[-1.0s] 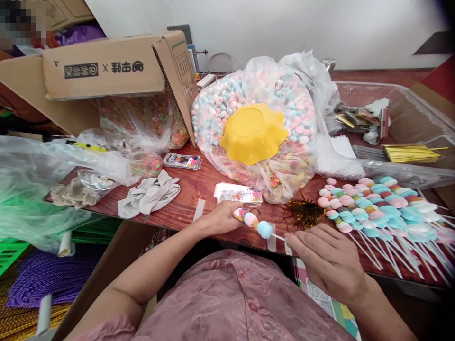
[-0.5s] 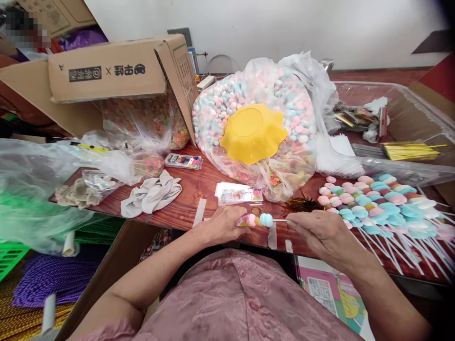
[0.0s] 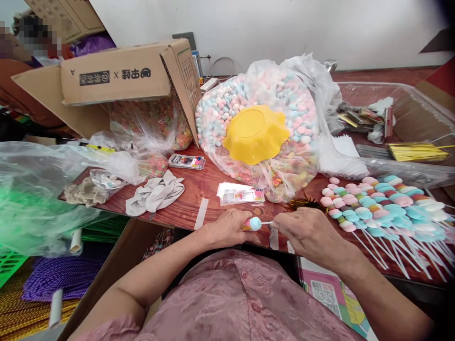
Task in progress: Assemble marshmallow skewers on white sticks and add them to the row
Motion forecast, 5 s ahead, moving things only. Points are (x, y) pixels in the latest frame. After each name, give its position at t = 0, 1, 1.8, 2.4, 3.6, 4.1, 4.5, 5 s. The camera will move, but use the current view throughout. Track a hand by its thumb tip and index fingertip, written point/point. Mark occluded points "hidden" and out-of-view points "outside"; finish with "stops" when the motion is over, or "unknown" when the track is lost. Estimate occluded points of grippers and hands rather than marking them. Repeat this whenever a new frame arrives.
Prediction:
pastel marshmallow skewer: (247, 224) (242, 226) (242, 209) (242, 224) (233, 246) (227, 238) (232, 235) (237, 232)
clear printed candy wrapper: (245, 226) (239, 227) (242, 209) (242, 224) (230, 247) (225, 239) (231, 235) (237, 232)
left hand: (259, 241)/(250, 232) (257, 218)/(258, 216) (248, 195)/(243, 204) (249, 205)/(249, 208) (256, 235)/(245, 245) (246, 230)/(241, 237) (243, 244)/(243, 253) (246, 226)/(245, 233)
right hand: (281, 224)/(285, 236) (264, 216)/(264, 224) (251, 211)/(256, 198) (249, 213)/(247, 218) (259, 232)/(252, 231) (250, 232)/(243, 223) (247, 240)/(250, 248) (289, 217)/(285, 219)

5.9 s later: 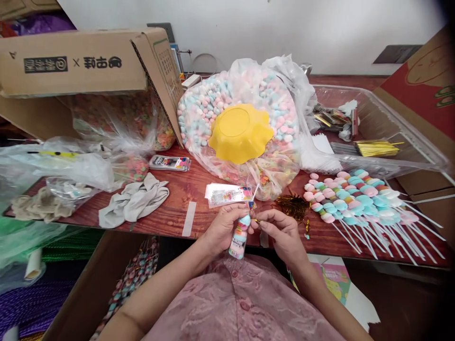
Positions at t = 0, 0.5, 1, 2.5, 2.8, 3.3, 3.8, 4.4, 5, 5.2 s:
pastel marshmallow skewer: (241, 234) (238, 225) (238, 228) (242, 248) (244, 259) (241, 264) (239, 207) (251, 226) (244, 209) (237, 219)
clear printed candy wrapper: (240, 238) (237, 229) (237, 231) (241, 248) (242, 259) (241, 264) (239, 207) (252, 230) (244, 209) (237, 219)
gold twist tie: (255, 221) (265, 209) (241, 207) (264, 234) hidden hidden hidden (251, 187) hidden hidden
left hand: (253, 212)/(253, 215) (248, 209)/(248, 211) (249, 211)/(247, 217) (266, 251)/(258, 240) (265, 271)/(262, 240) (252, 286)/(261, 249) (239, 215)/(237, 220) (243, 194)/(242, 170) (239, 207)/(249, 204) (232, 211)/(245, 206)
right hand: (260, 223)/(258, 224) (270, 218)/(266, 220) (247, 213)/(243, 207) (272, 255)/(267, 254) (268, 265)/(260, 261) (257, 277)/(264, 274) (248, 211)/(253, 216) (255, 200)/(248, 205) (247, 208)/(248, 214) (237, 218)/(242, 226)

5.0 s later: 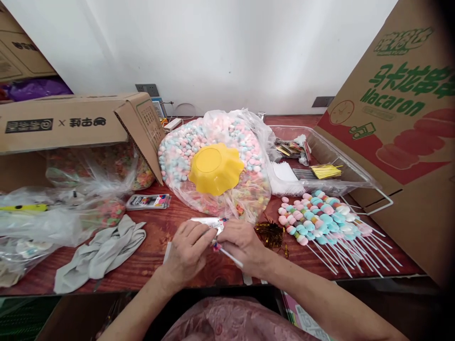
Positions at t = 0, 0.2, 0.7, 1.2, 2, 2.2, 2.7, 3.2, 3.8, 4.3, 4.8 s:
pastel marshmallow skewer: (215, 246) (209, 259) outside hidden hidden hidden hidden hidden hidden hidden hidden
clear printed candy wrapper: (215, 246) (209, 259) outside hidden hidden hidden hidden hidden hidden hidden hidden
left hand: (211, 244)/(220, 239) (204, 250)/(216, 243) outside (214, 236)/(216, 235) (210, 228)/(212, 230) (208, 228)/(210, 231) (206, 226)/(207, 230) stops
right hand: (217, 245)/(219, 251) (208, 258)/(215, 265) (241, 258)/(237, 259) (265, 266)/(259, 266) (324, 248)/(323, 247) (330, 244)/(331, 243) (331, 237)/(330, 239) (328, 178)/(330, 191) unknown

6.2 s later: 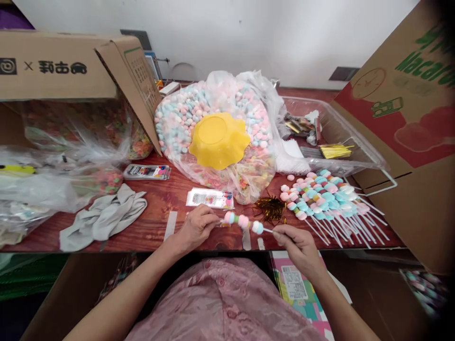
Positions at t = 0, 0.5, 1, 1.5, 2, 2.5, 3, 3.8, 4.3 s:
pastel marshmallow skewer: (243, 222) (248, 223) (245, 231) (242, 233) (242, 232) (246, 226) (210, 221) (226, 217) (228, 209)
clear printed candy wrapper: (221, 223) (221, 220) (221, 227) (218, 226) (221, 231) (220, 223) (233, 225) (251, 221) (250, 216)
left hand: (219, 220)/(221, 223) (217, 220)/(218, 220) (218, 226)/(221, 228) (217, 224)/(218, 227) (219, 232)/(222, 235) (223, 222)/(222, 222) (227, 219)/(229, 226) (238, 222)/(237, 230) (246, 215)/(249, 215)
right hand: (278, 234)/(274, 240) (279, 239)/(277, 241) (277, 247)/(272, 247) (274, 249)/(269, 250) (275, 242)/(272, 244) (267, 238)/(263, 242) (241, 234)/(238, 241) (263, 230)/(254, 229) (249, 212)/(245, 217)

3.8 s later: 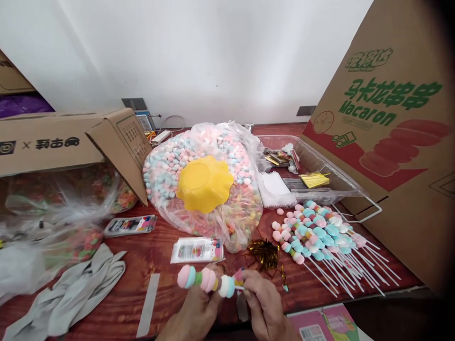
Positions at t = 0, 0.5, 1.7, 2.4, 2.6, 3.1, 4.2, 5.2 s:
pastel marshmallow skewer: (208, 280) (215, 264) (244, 281) (238, 304) (237, 298) (233, 293) (221, 293) (220, 297)
clear printed candy wrapper: (238, 280) (240, 268) (211, 277) (215, 300) (213, 295) (215, 291) (218, 293) (220, 300)
left hand: (224, 282)/(225, 293) (236, 267)/(239, 267) (200, 279)/(205, 282) (202, 295)/(208, 299) (200, 295)/(205, 303) (211, 306)/(218, 283) (233, 318)/(223, 291) (235, 323)/(227, 300)
right hand: (251, 294)/(241, 294) (238, 265)/(234, 271) (288, 308)/(279, 303) (285, 318)/(274, 315) (283, 317)/(274, 317) (279, 308)/(269, 311) (258, 284)/(258, 299) (228, 297)/(228, 298)

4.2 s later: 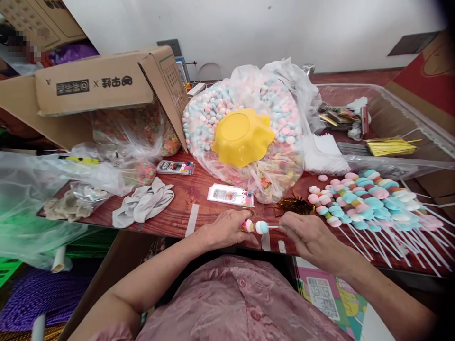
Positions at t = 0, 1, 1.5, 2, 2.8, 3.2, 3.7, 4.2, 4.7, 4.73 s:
pastel marshmallow skewer: (250, 226) (248, 229) (246, 233) (244, 228) (248, 222) (235, 230) (222, 248) (216, 255) (231, 233) (229, 232)
clear printed candy wrapper: (247, 226) (248, 231) (246, 233) (244, 228) (247, 227) (233, 233) (220, 250) (213, 257) (231, 233) (231, 231)
left hand: (258, 245)/(251, 226) (260, 248)/(254, 233) (257, 246)/(255, 236) (256, 216)/(250, 224) (251, 210)/(259, 210) (250, 214)/(244, 224) (244, 237)/(236, 250) (239, 248)/(232, 256) (229, 234)/(230, 248) (230, 232)/(231, 245)
right hand: (289, 226)/(286, 236) (256, 231)/(255, 232) (254, 237)/(252, 230) (259, 217)/(257, 222) (256, 211)/(247, 209) (255, 203)/(252, 207) (249, 231)/(249, 240) (243, 245)/(238, 247) (273, 227)/(269, 226) (275, 227)/(272, 227)

